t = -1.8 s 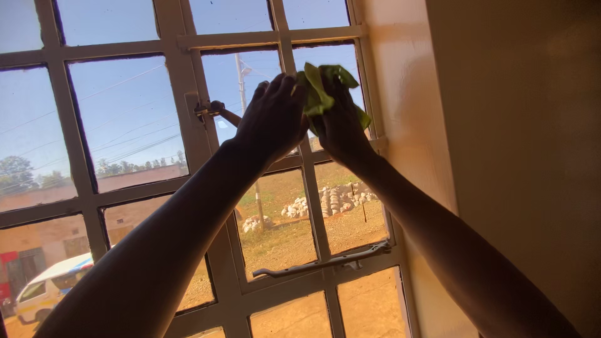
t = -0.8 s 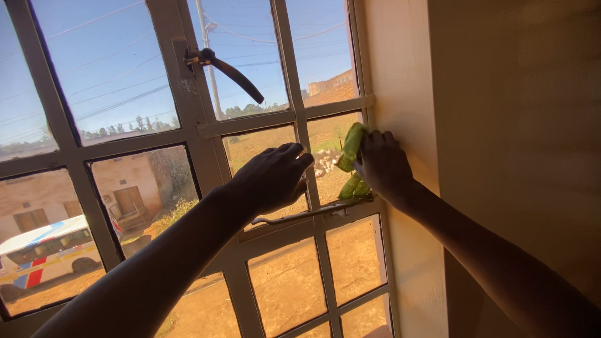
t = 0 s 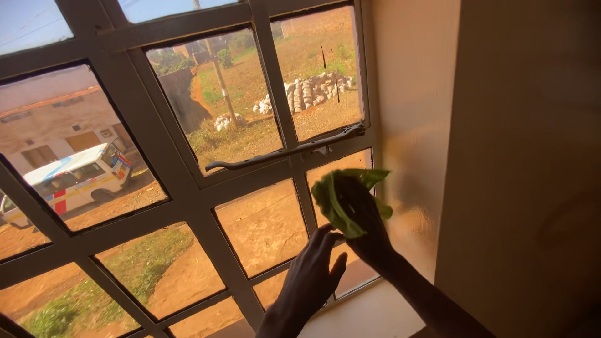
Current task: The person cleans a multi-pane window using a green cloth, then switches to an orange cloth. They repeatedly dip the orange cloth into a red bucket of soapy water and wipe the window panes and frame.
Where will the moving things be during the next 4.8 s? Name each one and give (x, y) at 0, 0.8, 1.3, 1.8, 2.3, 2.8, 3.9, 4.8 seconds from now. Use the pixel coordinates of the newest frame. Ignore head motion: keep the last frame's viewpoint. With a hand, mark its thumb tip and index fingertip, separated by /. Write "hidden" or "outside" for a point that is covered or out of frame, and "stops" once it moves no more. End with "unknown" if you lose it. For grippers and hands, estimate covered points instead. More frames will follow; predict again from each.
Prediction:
green cloth: (346, 199) (297, 217) (266, 312) outside outside outside outside outside
left hand: (348, 260)/(341, 241) (274, 310)/(271, 296) outside outside outside outside outside outside
right hand: (344, 212)/(342, 189) (268, 231)/(278, 210) (262, 306)/(266, 297) outside/(231, 337) outside outside outside outside

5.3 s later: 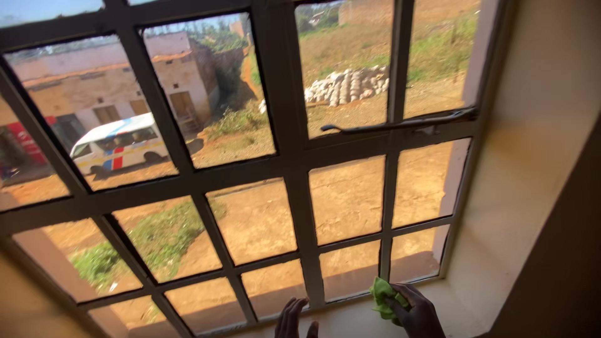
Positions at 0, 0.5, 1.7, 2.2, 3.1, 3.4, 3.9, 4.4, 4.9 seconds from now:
green cloth: (386, 300) (392, 178) outside outside outside outside outside stops
left hand: (313, 316)/(302, 299) (292, 203)/(275, 174) outside/(402, 332) outside outside outside unknown
right hand: (388, 297)/(390, 281) (406, 183)/(423, 141) outside/(435, 323) outside outside outside unknown

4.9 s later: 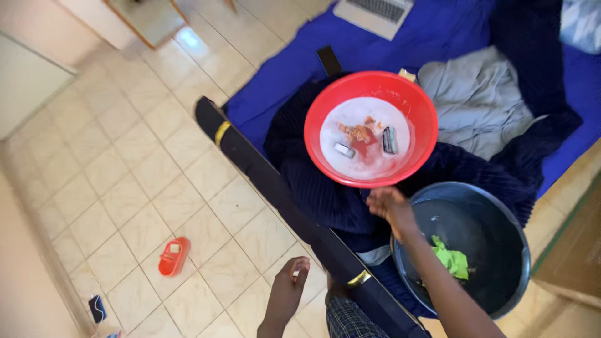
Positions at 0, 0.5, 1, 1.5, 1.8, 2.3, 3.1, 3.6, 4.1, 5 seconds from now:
red plastic basin: (371, 129) (371, 129) (361, 153) (368, 168) (338, 184) (265, 249) (256, 278) (255, 264) (264, 262) (231, 291)
orange cloth: (358, 132) (358, 132) (358, 132) (358, 132) (322, 175) (266, 234) (242, 305) (230, 282) (218, 291) (205, 306)
left hand: (307, 264)/(307, 258) (300, 185)/(299, 181) (311, 185)/(309, 179) (320, 207)/(316, 191) (297, 227)/(292, 212) (253, 298)/(242, 283) (269, 337)/(262, 334) (269, 310)/(262, 308) (267, 303)/(262, 300) (228, 297)/(231, 286)
right hand: (384, 192)/(377, 192) (334, 140)/(354, 127) (377, 164)/(380, 158) (429, 160)/(433, 157) (349, 189)/(349, 164) (306, 234)/(280, 223) (274, 290)/(278, 289) (260, 274)/(264, 272) (245, 267)/(250, 271) (244, 273)/(243, 278)

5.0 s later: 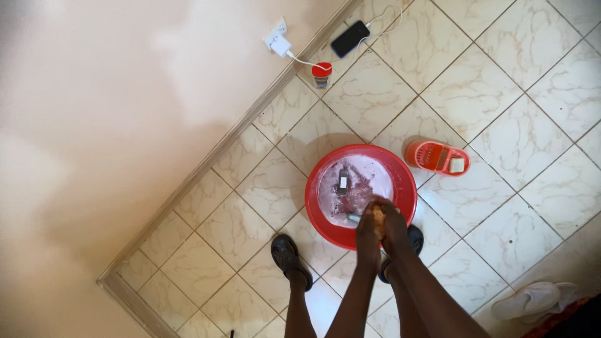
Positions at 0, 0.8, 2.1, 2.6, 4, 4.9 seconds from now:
orange cloth: (378, 221) hidden (390, 219) (385, 220) outside outside
left hand: (367, 213)/(375, 202) (394, 205)/(376, 193) (381, 211)/(376, 203) (388, 235)/(375, 211) outside outside
right hand: (384, 204)/(375, 199) (400, 204)/(392, 207) (390, 197)/(389, 209) (410, 205)/(401, 196) outside outside

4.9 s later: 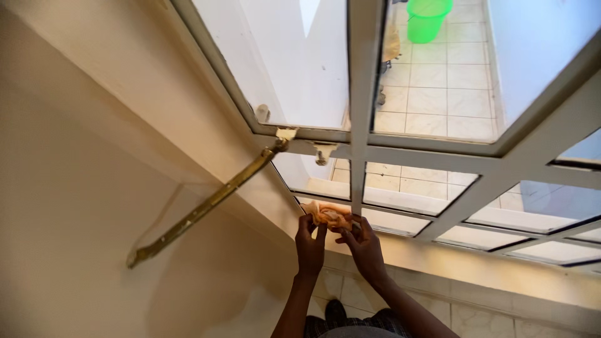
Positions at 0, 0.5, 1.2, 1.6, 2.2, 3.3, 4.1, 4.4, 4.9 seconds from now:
orange cloth: (332, 218) (315, 224) (333, 232) (317, 233) (351, 239) (365, 237) (339, 223) (372, 209) (364, 205)
left hand: (325, 221)/(319, 216) (313, 217)/(310, 217) (316, 232)/(313, 229) (314, 234)/(311, 226) (348, 245)/(348, 234) (346, 237)/(344, 233) (323, 225)/(324, 216) (344, 227)/(342, 206) (339, 225)/(339, 204)
right hand: (343, 232)/(346, 220) (326, 227)/(328, 220) (348, 249)/(354, 234) (310, 260)/(319, 239) (346, 252)/(361, 239) (381, 243)/(371, 237) (349, 223)/(342, 218) (368, 217)/(396, 202) (373, 207)/(399, 189)

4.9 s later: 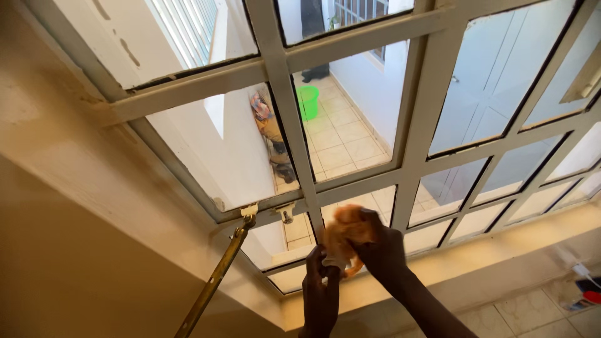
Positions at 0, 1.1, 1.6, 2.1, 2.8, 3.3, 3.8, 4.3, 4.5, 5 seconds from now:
orange cloth: (346, 235) (304, 227) (284, 228) (283, 246) (358, 211) (386, 273) outside outside outside outside
left hand: (335, 264)/(325, 246) (297, 256)/(287, 237) (286, 253)/(265, 237) (298, 261)/(274, 247) (327, 251)/(326, 238) (376, 275)/(388, 280) outside outside outside outside
right hand: (353, 232)/(365, 207) (304, 249)/(307, 221) (290, 246)/(284, 221) (303, 261)/(296, 241) (358, 220)/(360, 202) (414, 289)/(413, 283) outside outside outside outside

